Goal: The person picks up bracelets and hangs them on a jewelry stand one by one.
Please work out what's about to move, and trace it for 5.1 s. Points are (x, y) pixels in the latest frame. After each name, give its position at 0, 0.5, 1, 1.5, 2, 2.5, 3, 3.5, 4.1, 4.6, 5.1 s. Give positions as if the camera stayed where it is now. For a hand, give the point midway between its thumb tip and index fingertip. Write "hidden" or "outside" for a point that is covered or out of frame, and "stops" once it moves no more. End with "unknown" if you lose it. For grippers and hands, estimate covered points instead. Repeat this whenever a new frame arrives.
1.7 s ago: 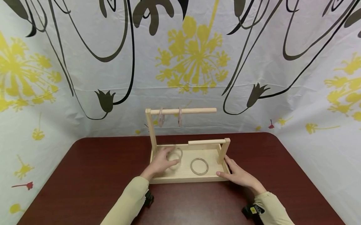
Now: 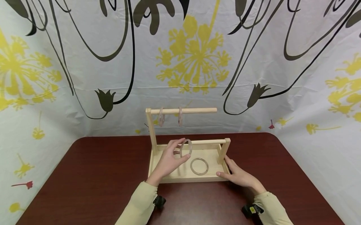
pale translucent bangle: (186, 149) (193, 148) (198, 147) (205, 146) (210, 146) (213, 147) stops
left hand: (191, 147) (198, 147) (202, 145) (209, 145) (214, 144) (217, 145) (216, 145) (208, 142) (199, 141) (196, 145) (194, 150)

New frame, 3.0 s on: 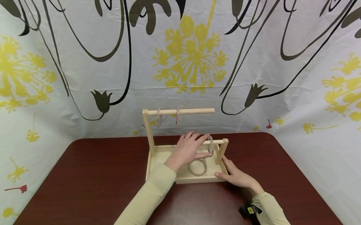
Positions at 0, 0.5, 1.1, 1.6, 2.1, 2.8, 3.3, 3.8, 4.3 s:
left hand: (214, 145) (206, 143) (197, 142) (193, 145) (192, 150) (196, 159) (201, 162) (203, 166) (199, 166)

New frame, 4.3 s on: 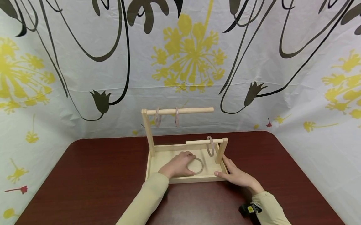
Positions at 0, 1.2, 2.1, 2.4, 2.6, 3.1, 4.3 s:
pale translucent bangle: (195, 166) (180, 166) (174, 164) (174, 161) (173, 159) (173, 152) (186, 147)
left hand: (199, 166) (185, 166) (180, 161) (180, 160) (179, 157) (177, 151) (190, 145)

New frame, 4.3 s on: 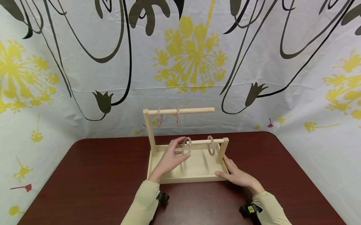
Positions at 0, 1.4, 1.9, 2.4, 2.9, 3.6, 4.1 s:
pale translucent bangle: (187, 147) (197, 145) stops
left hand: (191, 145) (201, 144) unknown

